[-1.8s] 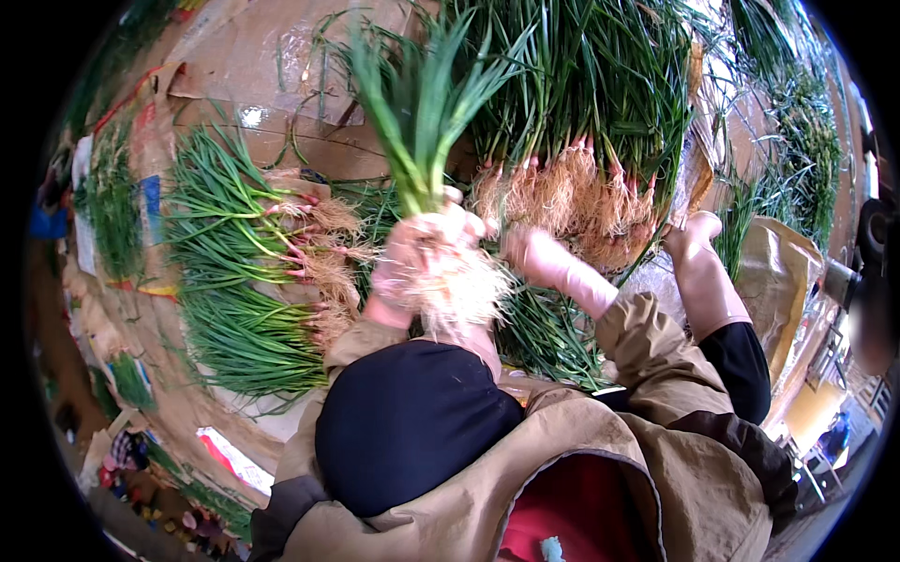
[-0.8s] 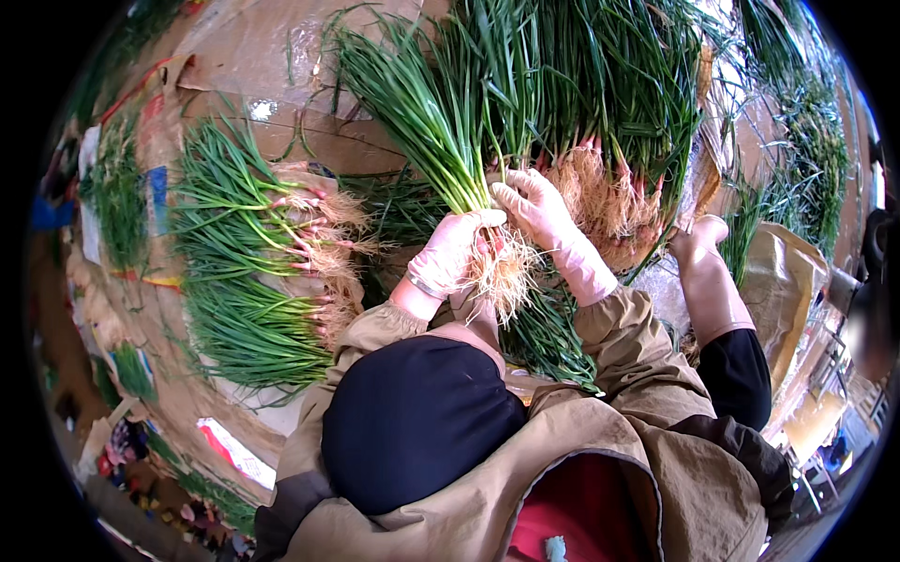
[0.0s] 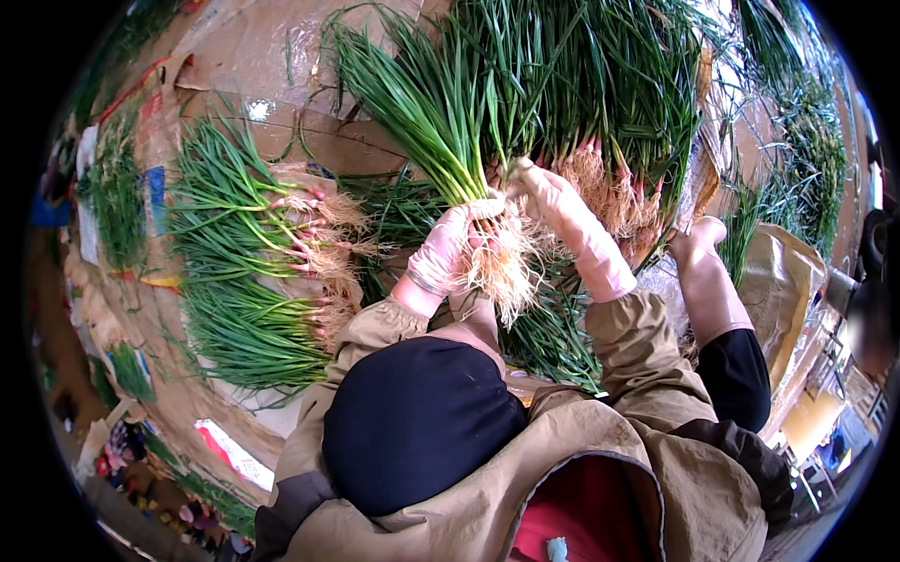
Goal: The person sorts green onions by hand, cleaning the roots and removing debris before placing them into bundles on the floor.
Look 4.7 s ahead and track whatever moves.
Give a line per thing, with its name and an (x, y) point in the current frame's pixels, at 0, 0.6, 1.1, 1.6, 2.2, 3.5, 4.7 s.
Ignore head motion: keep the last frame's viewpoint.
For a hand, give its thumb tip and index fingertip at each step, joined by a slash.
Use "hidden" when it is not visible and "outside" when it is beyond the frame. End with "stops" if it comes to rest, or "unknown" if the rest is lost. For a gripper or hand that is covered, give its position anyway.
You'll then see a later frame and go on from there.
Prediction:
bunch of green onions: (450, 169) (453, 155) (433, 162) (452, 182) (446, 177) (454, 171) (468, 171)
left hand: (492, 208)/(501, 204) (485, 197)/(494, 194) (470, 197)/(482, 192) (493, 223)/(501, 219) (468, 208)/(481, 201) (500, 203)/(507, 204) (503, 218)/(507, 218)
right hand: (524, 172)/(506, 176) (780, 294)/(779, 285) (500, 164)/(522, 174) (503, 153)/(503, 167) (566, 159)/(555, 171) (554, 176)/(566, 191) (510, 167)/(520, 168)

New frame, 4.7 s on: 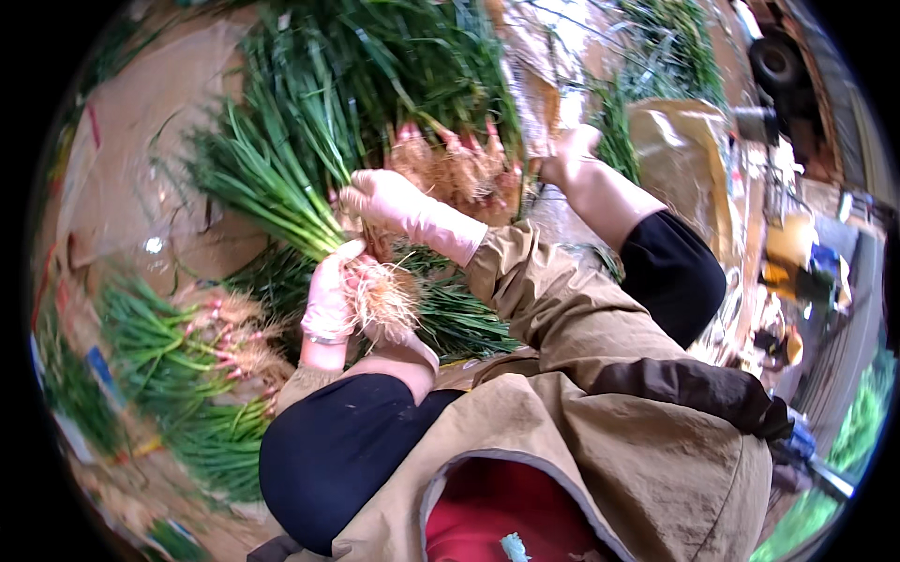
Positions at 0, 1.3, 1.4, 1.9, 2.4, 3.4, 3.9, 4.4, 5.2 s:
bunch of green onions: (307, 225) hidden hidden (259, 180) (300, 219) (287, 240) (321, 231) (319, 243) (267, 248)
left hand: (357, 248)/(362, 245) (51, 306)/(100, 218) (85, 251)/(123, 163) (304, 196)/(314, 181) (351, 227)/(356, 226) (327, 259)/(333, 238) (371, 244)/(377, 237) (367, 265)/(371, 249) (304, 264)/(305, 237)
right hand: (344, 198)/(357, 191) (502, 216)/(495, 204) (493, 221)/(489, 212) (426, 221)/(426, 217) (360, 156)/(361, 174) (334, 163)/(347, 169) (354, 215)/(347, 217) (363, 194)/(353, 202) (424, 253)/(431, 240)

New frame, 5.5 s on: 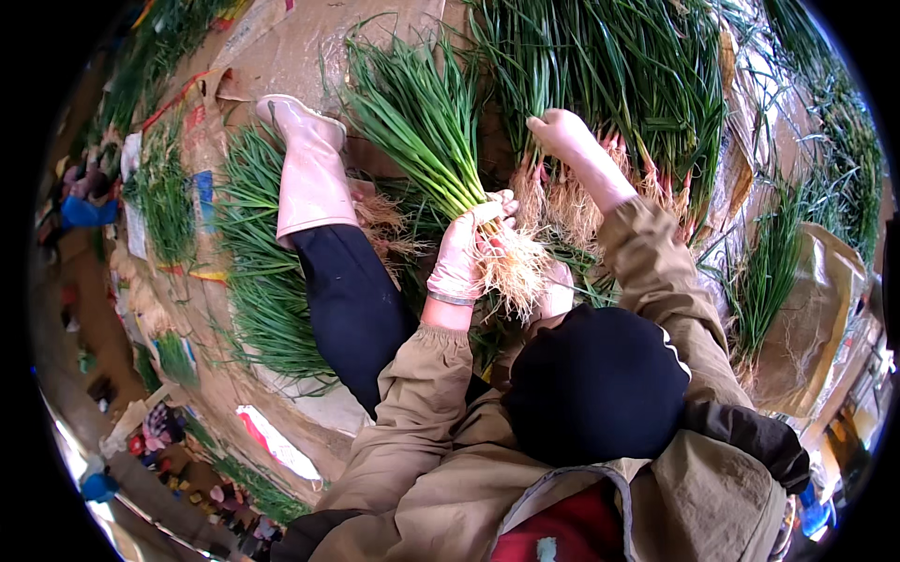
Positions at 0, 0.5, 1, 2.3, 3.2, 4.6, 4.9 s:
bunch of green onions: (453, 177) (475, 185) (471, 192) (475, 177) (467, 181) (481, 186) (447, 174)
left hand: (492, 207)/(500, 201) (511, 220)/(521, 215) (507, 228)/(518, 222) (511, 209)/(518, 211) (497, 212)/(508, 206) (509, 220)/(522, 224) (472, 201)/(493, 184)
right hand: (528, 122)/(539, 132) (533, 183)/(525, 188) (551, 198)/(562, 189) (510, 182)/(507, 185) (589, 233)/(589, 237) (537, 182)/(545, 175) (599, 297)/(608, 294)

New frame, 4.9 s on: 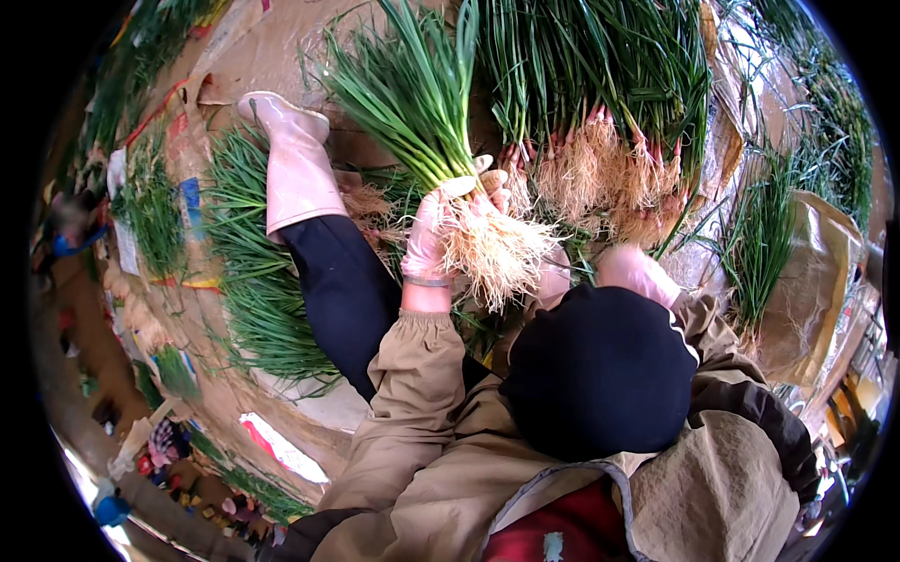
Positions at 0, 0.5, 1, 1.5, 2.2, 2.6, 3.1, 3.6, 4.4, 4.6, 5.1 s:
bunch of green onions: (442, 152) (461, 152) (469, 165) (476, 177) (442, 166) (429, 154) (463, 172) (478, 173) (471, 180) (468, 178) (424, 155)
left hand: (468, 178)/(489, 161) (495, 183)/(508, 177) (497, 193)/(507, 192) (511, 210)/(518, 215) (463, 194)/(486, 178) (461, 180)/(477, 169) (499, 203)/(511, 202) (515, 202)/(522, 210) (502, 218)/(512, 217) (500, 216)/(513, 225) (454, 183)/(463, 167)
right hand: (599, 276)/(608, 273) (529, 139)/(535, 126) (525, 189)/(523, 184) (508, 177)/(515, 165) (581, 249)/(590, 248) (504, 133)/(514, 130) (502, 161)/(504, 163) (505, 163)/(525, 171) (582, 261)/(599, 255) (492, 190)/(500, 197) (500, 144)/(519, 140)

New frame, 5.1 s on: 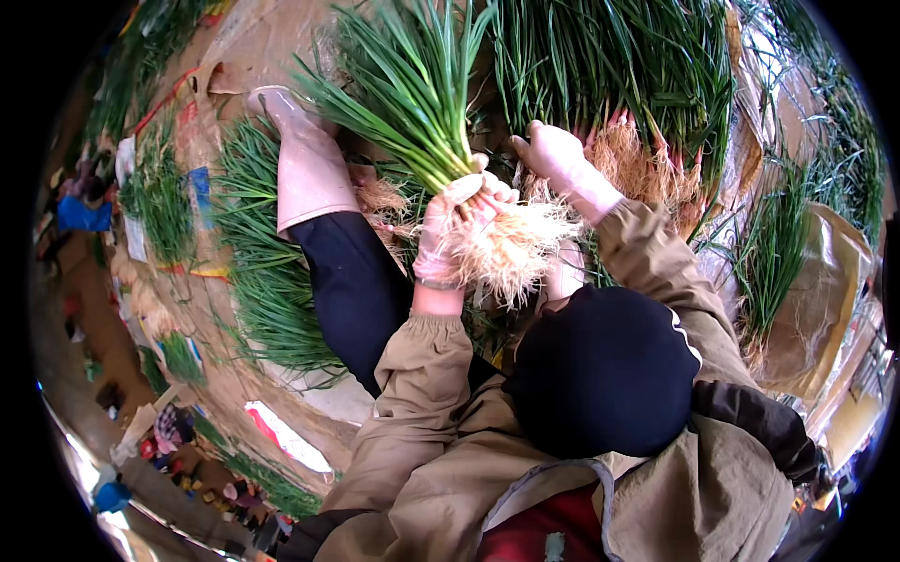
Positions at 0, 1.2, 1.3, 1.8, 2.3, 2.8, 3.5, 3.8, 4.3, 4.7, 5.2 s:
bunch of green onions: (442, 155) (479, 168) (476, 169) (435, 161) (462, 166) (460, 172) (474, 176) (440, 170) (491, 169) (487, 175) (481, 161)
left hand: (472, 184)/(481, 168) (493, 198)/(512, 195) (496, 201)/(513, 193) (451, 191)/(469, 178) (497, 192)/(509, 186) (500, 199)/(517, 195) (507, 209)/(519, 186) (465, 202)/(485, 159) (517, 196)/(529, 188) (520, 205)/(530, 196) (494, 182)/(515, 180)
right hand: (517, 142)/(536, 139) (506, 141)/(500, 143) (515, 140)/(518, 130) (519, 145)/(541, 150) (503, 159)/(501, 166) (508, 157)/(501, 169) (559, 177)/(557, 191) (583, 206)/(596, 214) (529, 157)/(531, 152) (525, 150)/(520, 152) (521, 131)/(519, 139)

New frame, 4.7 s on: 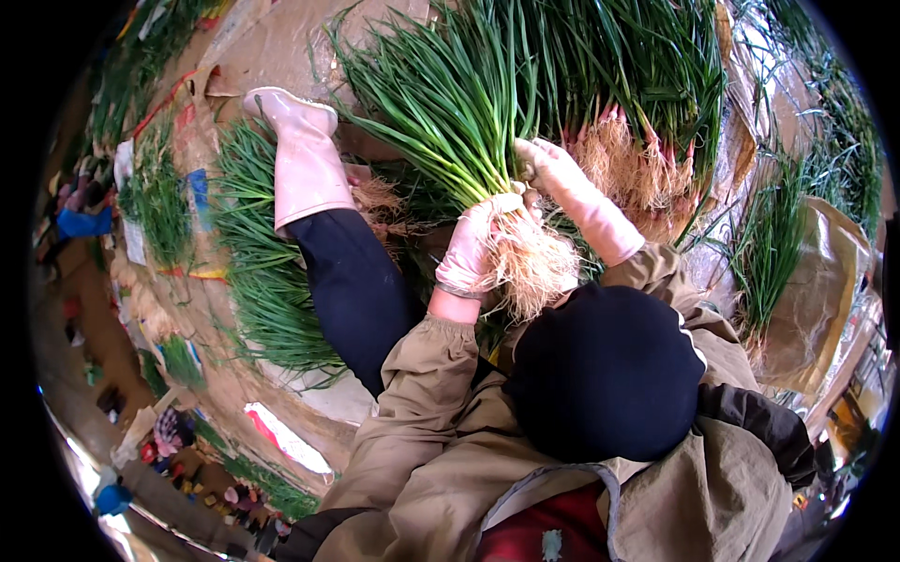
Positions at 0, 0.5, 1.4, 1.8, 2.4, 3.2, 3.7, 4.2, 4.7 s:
bunch of green onions: (478, 171) (470, 156) (483, 180) (470, 173) (448, 174) (464, 174) (430, 170) (476, 170) (477, 183)
long loose green onion leaf: hidden hidden (618, 109) (618, 234) hidden hidden hidden hidden hidden
left hand: (511, 200)/(521, 191) (483, 177)/(505, 174) (511, 210)/(533, 201) (472, 210)/(501, 185) (477, 201)/(494, 184) (492, 204)/(517, 189) (466, 191)/(479, 175) (507, 196)/(519, 189) (509, 208)/(527, 218)
right hand: (517, 146)/(512, 149) (512, 127)/(510, 136) (536, 170)/(529, 174) (615, 258)/(614, 261) (522, 148)/(530, 145) (554, 154)/(553, 146) (641, 202)/(649, 201) (513, 167)/(511, 172) (512, 156)/(512, 159)

